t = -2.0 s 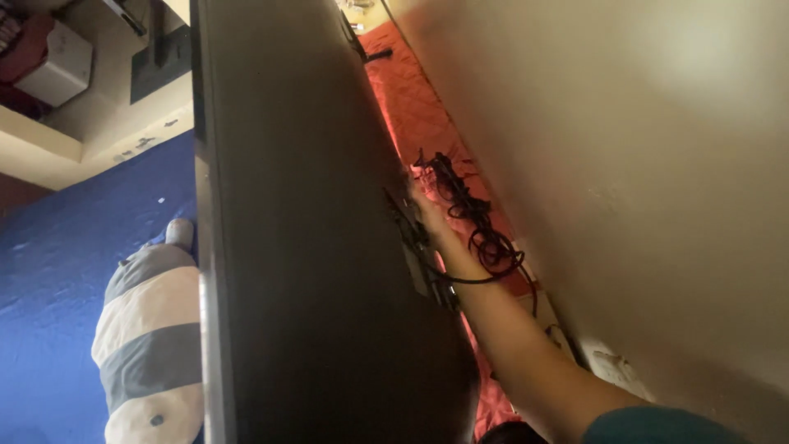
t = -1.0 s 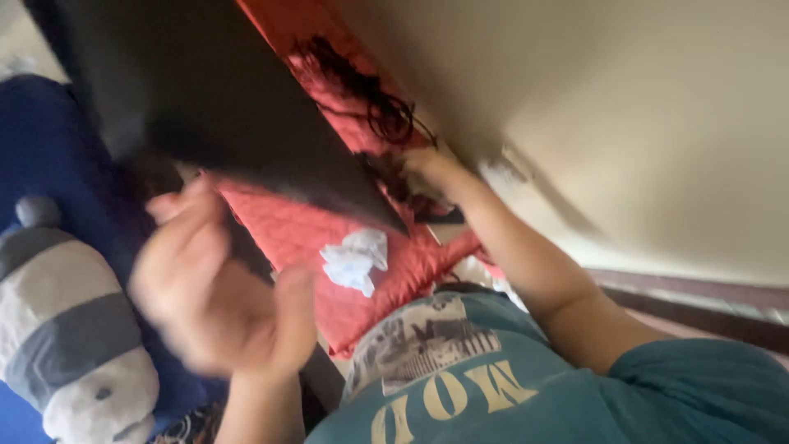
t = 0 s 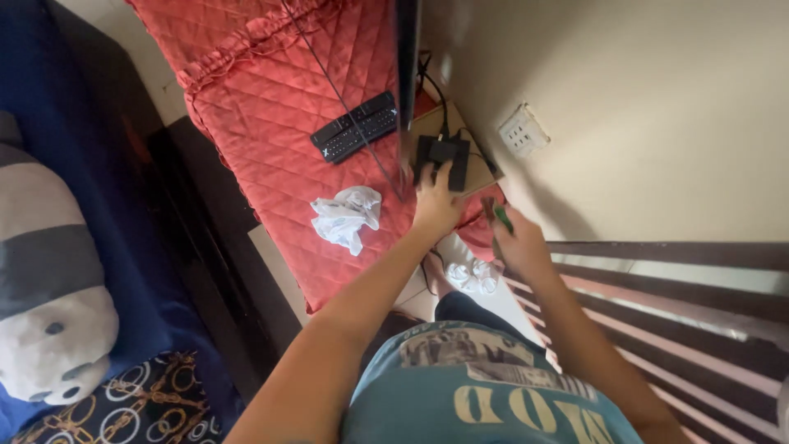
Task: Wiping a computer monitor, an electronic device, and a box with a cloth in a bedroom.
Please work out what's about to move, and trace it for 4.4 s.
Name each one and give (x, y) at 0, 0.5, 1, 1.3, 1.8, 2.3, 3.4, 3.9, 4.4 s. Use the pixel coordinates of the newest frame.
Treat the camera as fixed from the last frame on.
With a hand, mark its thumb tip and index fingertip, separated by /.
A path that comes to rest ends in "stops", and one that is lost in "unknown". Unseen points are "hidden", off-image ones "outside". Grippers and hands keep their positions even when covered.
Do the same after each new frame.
green patterned cloth: (498, 224) (521, 238) (480, 232) (466, 234) (475, 214) (468, 209) (499, 274) (549, 309) (541, 308)
black TV box with power adapter: (441, 162) (444, 167) (437, 196) (446, 186) (458, 173) (459, 163) (435, 239) (397, 249) (354, 218)
brown cardboard box with X logo: (456, 150) (456, 150) (456, 150) (456, 150) (456, 150) (456, 150) (488, 208) (510, 256) (499, 255)
left hand: (456, 200)/(447, 161) (465, 193)/(473, 163) (421, 243)/(412, 222) (434, 207)/(441, 207) (451, 187)/(461, 196) (458, 178)/(460, 182) (417, 254)/(429, 256) (377, 258)/(375, 256) (335, 220)/(312, 203)
right hand: (494, 223)/(494, 223) (517, 244)/(514, 239) (481, 210)/(478, 215) (461, 203)/(458, 213) (481, 185)/(468, 190) (487, 180)/(476, 184) (506, 240)/(499, 236) (522, 294)/(542, 281) (515, 296)/(528, 281)

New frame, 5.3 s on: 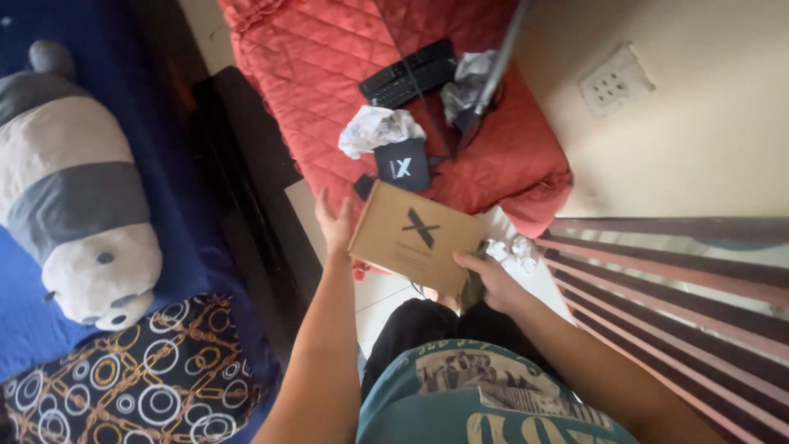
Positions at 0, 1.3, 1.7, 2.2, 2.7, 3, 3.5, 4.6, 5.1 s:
green patterned cloth: (472, 286) (494, 231) (550, 119) (543, 65) (530, 63) (543, 82) (576, 137) (559, 181) (519, 75)
brown cardboard box with X logo: (417, 237) (356, 111) stops
pink cosmetic tube: (497, 43) (497, 43) (497, 43) (497, 43) (497, 43) (528, 31) (591, 67) (382, 249) (390, 244)
left hand: (349, 201)/(323, 188) (368, 250)/(366, 245) (393, 243)/(389, 233) (417, 284)/(410, 278) (423, 282)/(414, 274) (436, 269)/(426, 258) (438, 269)/(436, 254) (384, 248)/(386, 244) (404, 250)/(389, 240)
right hand: (459, 257)/(450, 254) (477, 210)/(477, 213) (539, 101)/(554, 82) (531, 46)/(528, 38) (523, 58)/(524, 61) (532, 68)/(533, 76) (580, 117)/(589, 106) (551, 163)/(558, 162) (501, 58)/(507, 49)

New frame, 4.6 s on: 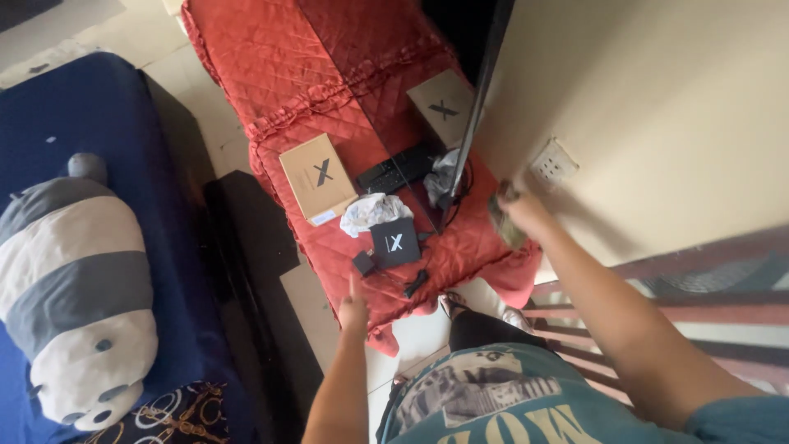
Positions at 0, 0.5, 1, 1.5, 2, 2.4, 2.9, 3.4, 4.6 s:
green patterned cloth: (505, 216) (466, 140) (468, 127) (538, 134) (593, 215) (607, 318) (555, 415) (400, 320) (336, 209)
pink cosmetic tube: (355, 287) (353, 278) (372, 256) stops
black hair iron with wrapped cord: hidden hidden hidden (512, 106) (572, 178) (583, 269) (472, 325) (315, 209) (259, 78)
left hand: (357, 287)/(359, 285) (374, 285)/(361, 278) (404, 292)/(375, 287) (458, 273)/(448, 265) (509, 262)/(509, 259) (504, 251)/(521, 273) (425, 265)/(444, 268) (322, 192)/(315, 184) (262, 71)/(254, 70)
right hand: (496, 199)/(503, 202) (450, 127)/(455, 122) (452, 104)/(448, 110) (535, 119)/(533, 113) (590, 196)/(585, 191) (601, 307)/(602, 297) (557, 426)/(524, 408) (413, 319)/(391, 315) (332, 218)/(331, 202)

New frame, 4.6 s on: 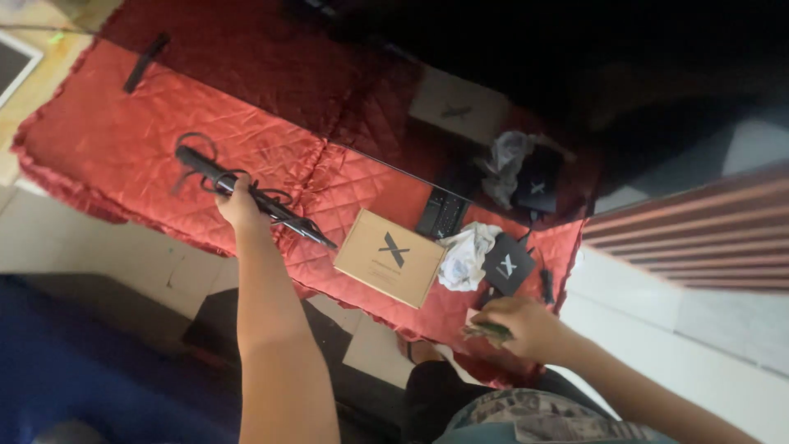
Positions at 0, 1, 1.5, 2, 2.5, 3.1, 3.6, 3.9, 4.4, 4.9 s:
green patterned cloth: (489, 331) (532, 311) (650, 242) (632, 181) (505, 59) (530, 101) (523, 106) (593, 182) (565, 99) (569, 111)
black hair iron with wrapped cord: (256, 195) (271, 131) stops
coiled black cable: (583, 134) (583, 134) (583, 134) (583, 134) (583, 134) (583, 134) (583, 134) (583, 134) (583, 134) (529, 122)
left hand: (248, 179)/(234, 181) (418, 265)/(404, 253) (596, 260)/(583, 243) (611, 324)/(584, 306) (647, 315)/(614, 302) (603, 299)/(580, 290) (580, 272)/(563, 264) (593, 271)/(573, 268) (627, 238)/(604, 227) (577, 130)/(550, 121)
right hand: (493, 345)/(475, 323) (526, 299)/(510, 276) (662, 236)/(641, 212) (638, 171)/(619, 154) (507, 50)/(489, 42) (551, 118)/(544, 119) (543, 114)/(525, 103) (616, 179)/(597, 181) (565, 128)/(551, 110) (565, 153)/(551, 127)

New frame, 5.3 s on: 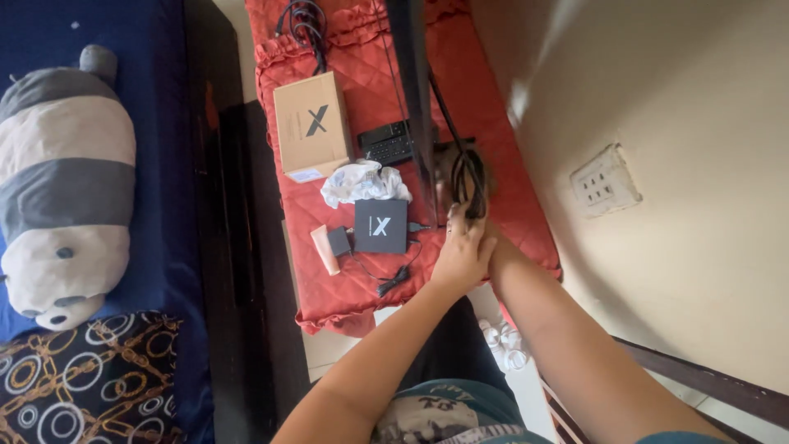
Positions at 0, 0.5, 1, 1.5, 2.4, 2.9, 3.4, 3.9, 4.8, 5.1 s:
green patterned cloth: (466, 173) (495, 336) (517, 330) hidden hidden (498, 124) (507, 169) (518, 218) (427, 295) (370, 201)
coiled black cable: (467, 183) (467, 184) (456, 196) (483, 211) (507, 208) (494, 204) stops
left hand: (493, 238)/(482, 211) (488, 250)/(483, 223) (485, 250)/(473, 220) (511, 268)/(498, 232) (531, 270)/(527, 219) (536, 293)/(522, 256) (478, 352)/(482, 331) (410, 331)/(408, 310) (351, 269)/(341, 255) (328, 219)/(321, 211)
right hand: (466, 205)/(467, 185) (503, 309)/(489, 317) (507, 276)/(512, 255) (475, 107)/(469, 92) (432, 95)/(428, 106) (498, 140)/(487, 119) (532, 337)/(521, 331) (513, 239)/(506, 220) (441, 304)/(435, 282) (380, 207)/(376, 193)

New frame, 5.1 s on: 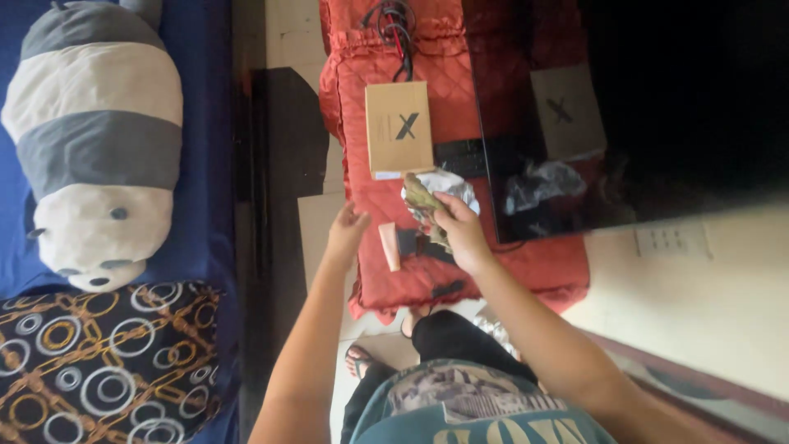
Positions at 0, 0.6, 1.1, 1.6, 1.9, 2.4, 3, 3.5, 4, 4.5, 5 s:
green patterned cloth: (424, 207) (434, 244) (433, 236) (464, 220) (411, 274) (356, 342) (437, 317) (422, 332) (470, 219) (430, 285) (451, 272)
brown cardboard box with X logo: (399, 128) (385, 117) (398, 107) (424, 197) (418, 337) (397, 415) outside outside outside outside outside
left hand: (367, 213)/(355, 202) (376, 152)/(367, 156) (394, 133)/(372, 144) (393, 219)/(385, 195) (393, 317)/(391, 272) (376, 372)/(368, 303) (415, 381)/(385, 330) (430, 384)/(382, 328) (413, 392)/(363, 333) (412, 378)/(373, 329) (423, 382)/(379, 334)
right hand: (435, 216)/(430, 200) (446, 242)/(438, 231) (445, 233)/(439, 222) (479, 239)/(483, 209) (423, 292)/(417, 257) (370, 353)/(371, 309) (410, 361)/(407, 331) (416, 362)/(403, 336) (478, 197)/(454, 212) (435, 310)/(420, 261) (446, 294)/(443, 251)

